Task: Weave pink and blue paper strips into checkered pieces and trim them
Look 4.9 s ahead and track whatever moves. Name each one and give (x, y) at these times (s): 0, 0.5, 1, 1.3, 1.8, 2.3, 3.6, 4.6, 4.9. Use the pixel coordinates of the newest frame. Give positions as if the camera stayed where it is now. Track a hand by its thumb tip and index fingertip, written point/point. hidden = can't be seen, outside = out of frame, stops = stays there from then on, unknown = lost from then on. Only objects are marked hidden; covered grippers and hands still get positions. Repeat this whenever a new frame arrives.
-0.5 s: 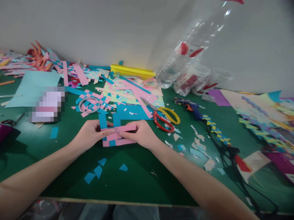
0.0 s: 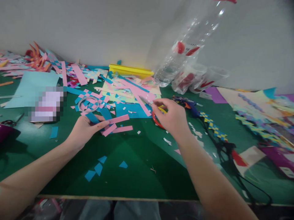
pink and blue woven paper piece: (106, 123) (104, 117) (101, 107) (105, 111) (110, 116) (111, 119) (109, 118) (109, 119) (110, 120)
scissors with red and yellow handles: (158, 111) (158, 112) (160, 105) (141, 121) (138, 121) (136, 122) (153, 114) (139, 121) (136, 122)
left hand: (109, 121)/(107, 125) (107, 115)/(104, 116) (99, 105)/(97, 106) (101, 110)/(99, 112) (108, 117)/(103, 118) (114, 121)/(108, 119) (111, 118)/(107, 117) (111, 117)/(107, 120) (113, 119)/(111, 121)
right hand: (153, 106)/(151, 103) (156, 114)/(161, 111) (157, 114)/(164, 102) (137, 130)/(145, 113) (136, 130)/(144, 115) (135, 130)/(143, 116) (162, 107)/(140, 127) (137, 130)/(144, 114) (135, 132)/(141, 116)

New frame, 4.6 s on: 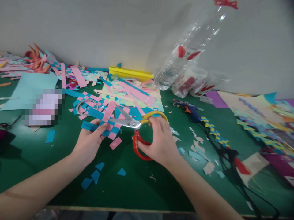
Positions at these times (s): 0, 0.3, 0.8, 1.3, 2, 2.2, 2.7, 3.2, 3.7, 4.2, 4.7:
scissors with red and yellow handles: (139, 127) (135, 128) (135, 129) (134, 129) (134, 129) (134, 129) (134, 129) (143, 126) (132, 132) stops
left hand: (109, 122)/(105, 125) (111, 124)/(109, 126) (111, 124)/(110, 123) (112, 124)/(110, 125) (112, 123)/(108, 127) (111, 123)/(109, 127) (110, 123)/(107, 127) (109, 122)/(105, 124) (113, 125)/(107, 125) (113, 126)/(112, 124) (113, 124)/(108, 124)
right hand: (137, 136)/(144, 119) (134, 137)/(140, 121) (134, 137)/(139, 121) (134, 138)/(140, 122) (135, 137)/(140, 124) (135, 137)/(140, 123) (137, 136)/(139, 124) (135, 138)/(142, 123) (129, 142)/(138, 125) (132, 140)/(138, 124) (132, 140)/(136, 123)

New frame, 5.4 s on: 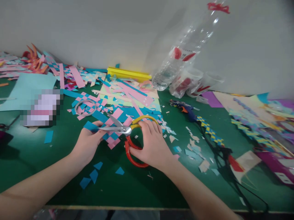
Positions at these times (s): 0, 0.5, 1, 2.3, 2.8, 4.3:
pink and blue woven paper piece: (108, 125) (106, 123) (106, 124) (104, 123) (115, 131) (111, 116)
scissors with red and yellow handles: (130, 132) (131, 131) (131, 132) (157, 119) (156, 116) (137, 127)
left hand: (112, 127)/(106, 125) (107, 123)/(104, 123) (109, 123)/(105, 124) (108, 123)/(106, 122) (111, 132)/(119, 125) (104, 120)/(104, 114)
right hand: (128, 142)/(136, 126) (131, 139)/(136, 125) (131, 139)/(135, 127) (148, 123)/(153, 114) (146, 122)/(155, 115) (136, 138)/(140, 121)

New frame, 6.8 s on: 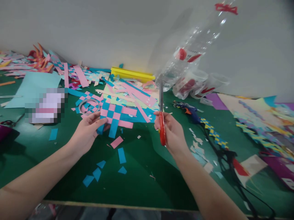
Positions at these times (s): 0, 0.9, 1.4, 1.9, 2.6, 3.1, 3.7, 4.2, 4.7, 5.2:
pink and blue woven paper piece: (113, 116) (100, 110) (96, 109) (95, 113) (101, 118) (104, 121) (104, 121) (104, 121) stops
scissors with red and yellow handles: hidden (163, 118) (161, 118) (153, 120) (138, 129) (134, 131) (134, 131) (134, 130) (142, 126) (134, 132)
left hand: (107, 118)/(104, 114) (96, 111)/(95, 112) (100, 112)/(95, 107) (99, 112)/(96, 110) (105, 116)/(98, 116) (110, 121)/(105, 116) (112, 122)/(108, 118) (112, 122)/(109, 115) (111, 120)/(106, 117) (114, 125)/(107, 120)

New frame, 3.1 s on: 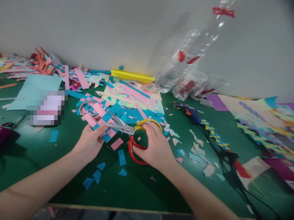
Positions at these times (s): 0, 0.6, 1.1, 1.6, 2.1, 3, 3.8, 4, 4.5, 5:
scissors with red and yellow handles: (134, 133) (134, 133) (134, 132) (142, 127) (134, 134) (134, 134) (133, 134) (133, 134) (147, 124) (135, 134)
left hand: (110, 123)/(105, 118) (112, 124)/(108, 119) (112, 123)/(109, 117) (111, 122)/(106, 118) (114, 127)/(107, 122) (114, 125)/(110, 122) (113, 125)/(111, 121) (114, 124)/(112, 120) (111, 121)/(107, 118) (113, 125)/(108, 122)
right hand: (133, 141)/(138, 127) (133, 142)/(137, 127) (135, 141)/(137, 127) (137, 137)/(144, 126) (131, 143)/(138, 126) (133, 144)/(136, 129) (134, 144)/(135, 130) (134, 143)/(135, 131) (139, 134)/(144, 126) (132, 145)/(139, 128)

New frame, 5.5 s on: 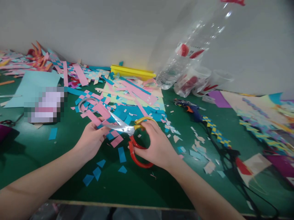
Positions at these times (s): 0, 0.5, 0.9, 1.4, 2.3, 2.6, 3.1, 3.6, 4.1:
pink and blue woven paper piece: (105, 119) (106, 120) (105, 119) (105, 119) (106, 119) (108, 120) (117, 127) (121, 136) (122, 133)
scissors with red and yellow handles: (134, 133) (133, 133) (133, 133) (133, 132) (154, 114) (153, 115) (152, 117) (156, 119) (156, 119)
left hand: (115, 126)/(111, 122) (115, 126)/(112, 122) (115, 125)/(111, 121) (114, 123)/(112, 120) (110, 118)/(109, 116) (111, 119)/(111, 118) (119, 129)/(119, 127) (126, 138)/(127, 135) (119, 127)/(121, 127)
right hand: (133, 143)/(137, 126) (132, 144)/(136, 127) (133, 144)/(136, 127) (134, 142)/(135, 127) (150, 120)/(158, 111) (149, 120)/(156, 112) (149, 121)/(156, 111) (131, 139)/(127, 139) (135, 136)/(132, 136)

